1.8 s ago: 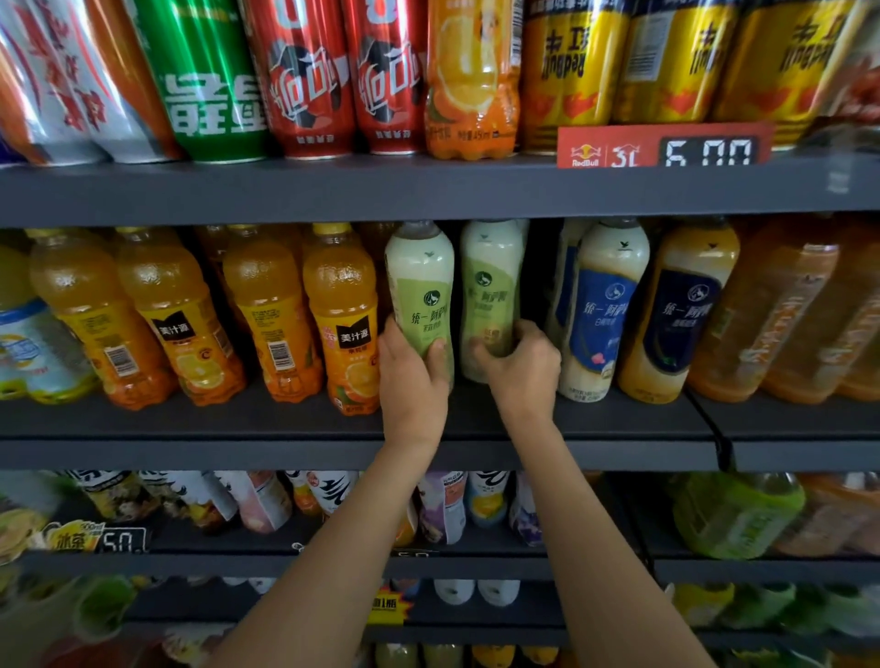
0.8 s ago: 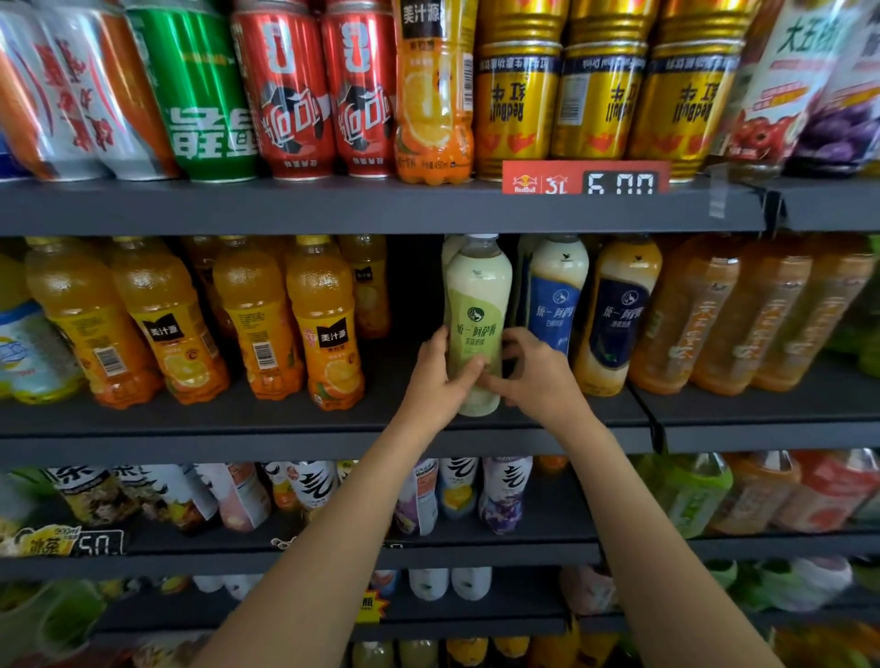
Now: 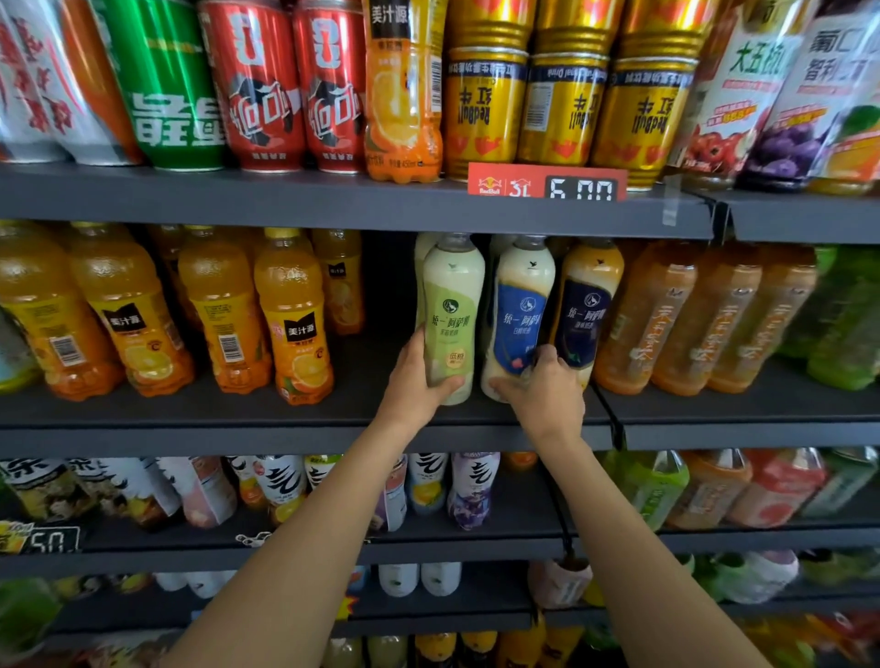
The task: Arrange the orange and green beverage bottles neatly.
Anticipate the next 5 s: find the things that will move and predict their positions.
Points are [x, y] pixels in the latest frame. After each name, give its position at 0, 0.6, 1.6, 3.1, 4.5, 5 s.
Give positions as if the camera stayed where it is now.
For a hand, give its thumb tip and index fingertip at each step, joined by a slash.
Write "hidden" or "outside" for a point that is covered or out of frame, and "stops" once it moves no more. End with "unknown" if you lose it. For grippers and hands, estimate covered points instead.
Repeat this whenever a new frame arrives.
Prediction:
left hand: [463, 378]/[430, 320] [475, 371]/[456, 339] [505, 378]/[487, 338] [523, 360]/[485, 328] [419, 381]/[428, 348] [218, 373]/[216, 349]
right hand: [491, 379]/[532, 361] [555, 348]/[587, 343] [561, 359]/[606, 341] [548, 369]/[591, 350] [482, 319]/[489, 308] [276, 367]/[322, 339]

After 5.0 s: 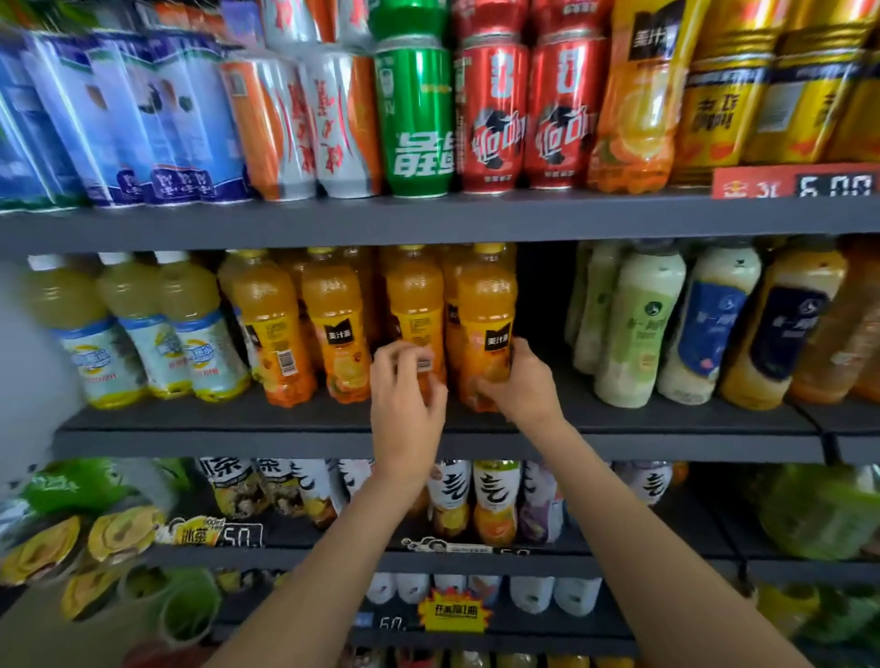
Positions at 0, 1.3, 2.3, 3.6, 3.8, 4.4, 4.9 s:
orange juice bottle: [485, 326] [466, 312] [463, 309] [507, 320] stops
orange juice bottle: [417, 320] [417, 320] [415, 322] [409, 322] [409, 322] [411, 319] [388, 325]
orange juice bottle: hidden [505, 298] [465, 281] stops
left hand: [428, 380]/[428, 357] [432, 367]/[394, 341] [427, 366]/[396, 342] [486, 356]/[470, 326] [500, 340]/[480, 320] [428, 350]/[391, 329] [405, 363]/[371, 342]
right hand: [466, 375]/[498, 348] [487, 340]/[513, 325] [444, 338]/[486, 318] [480, 358]/[495, 332] [483, 363]/[503, 340] [432, 337]/[444, 312] [414, 326]/[434, 312]

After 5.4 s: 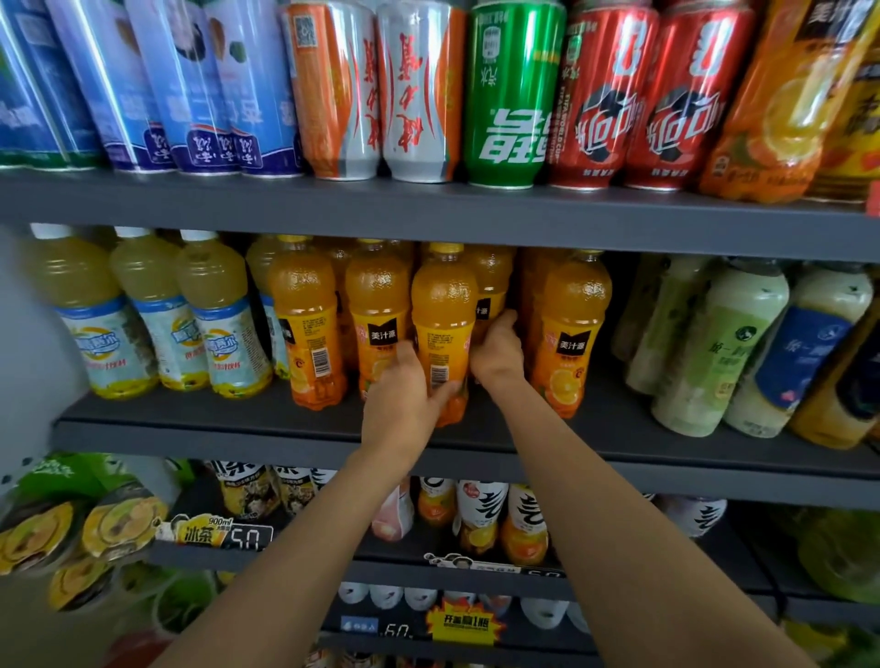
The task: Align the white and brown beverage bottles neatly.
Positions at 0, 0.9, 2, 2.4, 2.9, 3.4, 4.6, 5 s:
orange juice bottle: [569, 333] [569, 333] [573, 332] [542, 336] [520, 332] stops
orange juice bottle: [444, 332] [453, 332] [524, 321] stops
orange juice bottle: [536, 292] hidden hidden hidden hidden hidden [633, 302] [648, 298]
orange juice bottle: [487, 303] [499, 305] [617, 301] [617, 301] [580, 313] [549, 317] [549, 317] [566, 318]
left hand: [456, 374]/[416, 345] [463, 373]/[425, 347] [589, 375]/[538, 336] [563, 371]/[516, 343] [539, 366]/[495, 340] [531, 368]/[487, 332] stops
right hand: [459, 339]/[494, 314] [509, 339]/[510, 306] [555, 407]/[575, 383] [550, 347]/[574, 313] [531, 362]/[540, 333] [555, 310]/[565, 292] [547, 355]/[571, 322] [551, 357]/[568, 333]

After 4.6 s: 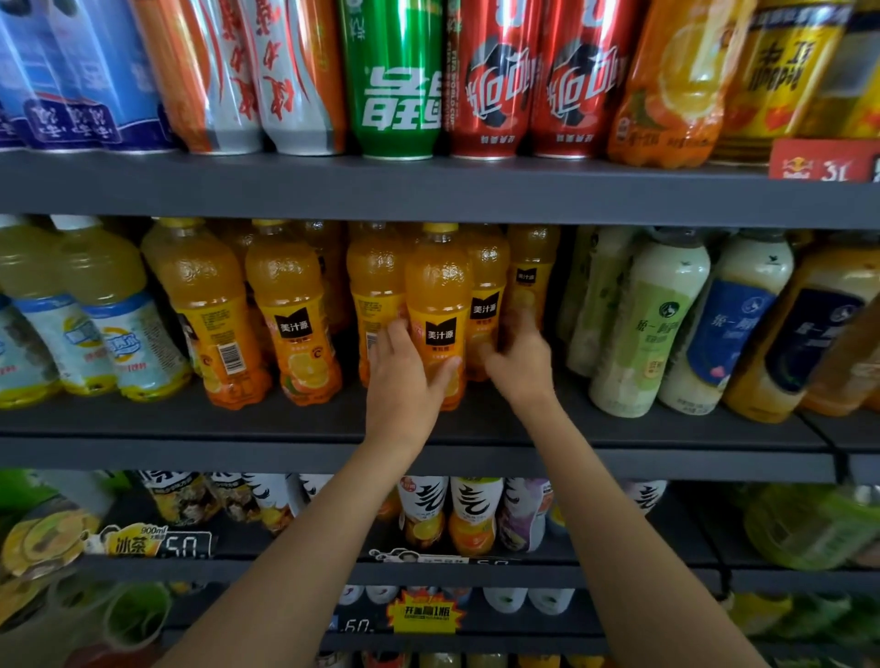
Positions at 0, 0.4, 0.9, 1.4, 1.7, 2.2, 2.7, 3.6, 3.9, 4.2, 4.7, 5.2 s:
orange juice bottle: [440, 317] [439, 317] [455, 316] [548, 317] [567, 316] [576, 321] stops
orange juice bottle: [378, 300] [378, 300] [378, 300] [378, 300] [378, 300] [378, 300] [364, 304] [361, 302] [361, 303] [365, 302] [473, 302] [411, 302]
orange juice bottle: [484, 300] [500, 301] [541, 300] [531, 289] stops
orange juice bottle: hidden hidden hidden [476, 267] [476, 267] [476, 267] [476, 267] [476, 284] [475, 283] [472, 281] [415, 273] [415, 273]
left hand: [456, 354]/[411, 319] [455, 353]/[412, 318] [470, 354]/[437, 320] [558, 361]/[521, 325] [577, 355]/[534, 322] [414, 343]/[375, 319] [394, 337]/[362, 307] [391, 337]/[359, 308] [391, 337]/[362, 309] [394, 338]/[362, 311] [491, 330]/[458, 305] [355, 349]/[326, 327]
right hand: [481, 340]/[506, 305] [486, 343]/[506, 316] [524, 339]/[546, 318] [538, 375]/[557, 338] [562, 376]/[568, 345] [491, 342]/[509, 318] [416, 316]/[435, 300] [468, 307]/[480, 286] [464, 311]/[477, 287] [453, 333]/[478, 299] [497, 353]/[495, 330] [414, 333]/[416, 310]

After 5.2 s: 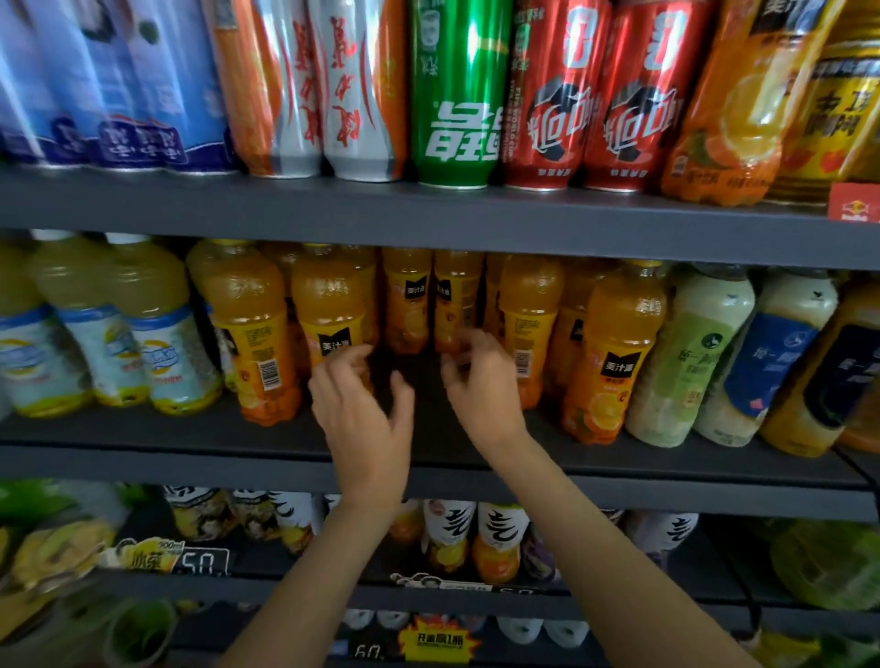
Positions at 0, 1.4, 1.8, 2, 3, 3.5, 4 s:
orange juice bottle: [331, 331] [400, 331] [401, 330] [399, 331] [323, 332] stops
orange juice bottle: [407, 299] [466, 340] [527, 347] [533, 348] [543, 351] stops
orange juice bottle: [457, 299] [457, 299] [457, 299] [457, 299] [402, 293] [456, 298] [446, 307]
left hand: [397, 372]/[367, 348] [411, 393]/[376, 353] [408, 391]/[376, 351] [407, 393]/[374, 351] [343, 383]/[313, 360] stops
right hand: [449, 356]/[451, 332] [429, 390]/[484, 359] [505, 404]/[544, 371] [508, 404]/[548, 370] [388, 314]/[411, 302] [441, 337]/[481, 317] [361, 334]/[358, 342]

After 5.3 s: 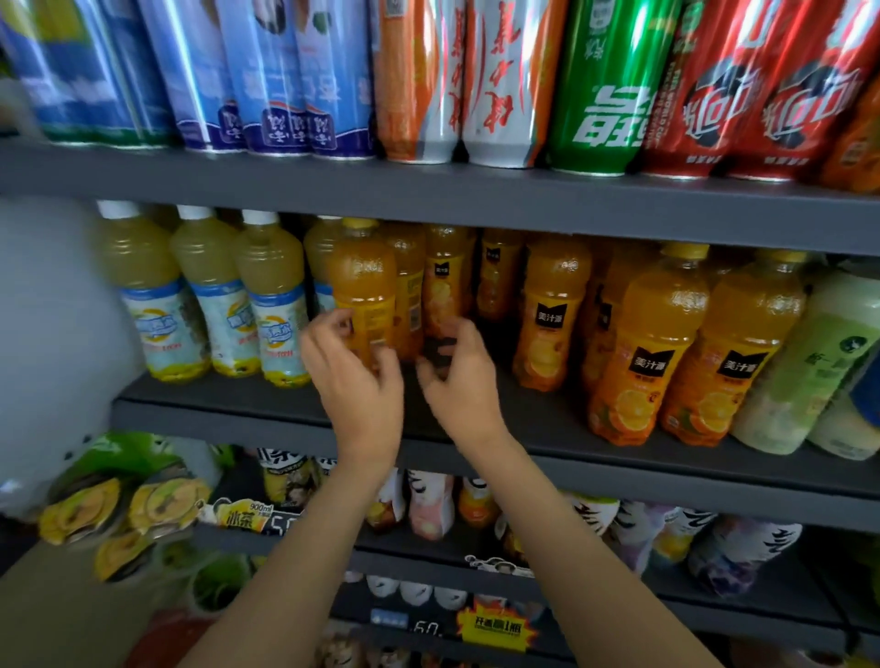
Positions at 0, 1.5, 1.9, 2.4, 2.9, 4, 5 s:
orange juice bottle: [736, 348] [736, 348] [736, 348] [729, 343] [722, 340] [748, 346] [678, 343]
orange juice bottle: [363, 303] [563, 329] [566, 326] [565, 323] [567, 320] [570, 325] [567, 329]
orange juice bottle: [650, 344] [636, 332] [639, 332] stops
orange juice bottle: [406, 291] [406, 291] [406, 291] [406, 291] [406, 291] [406, 291] [387, 289]
left hand: [378, 344]/[348, 313] [577, 382]/[530, 334] [578, 374]/[532, 329] [577, 401]/[530, 329] [576, 400]/[528, 331] [577, 393]/[510, 348] [392, 333]/[385, 309]
right hand: [420, 360]/[436, 318] [599, 389]/[653, 369] [604, 386]/[657, 366] [690, 390]/[742, 375] [687, 391]/[741, 374] [708, 377]/[753, 356] [423, 296]/[445, 285]

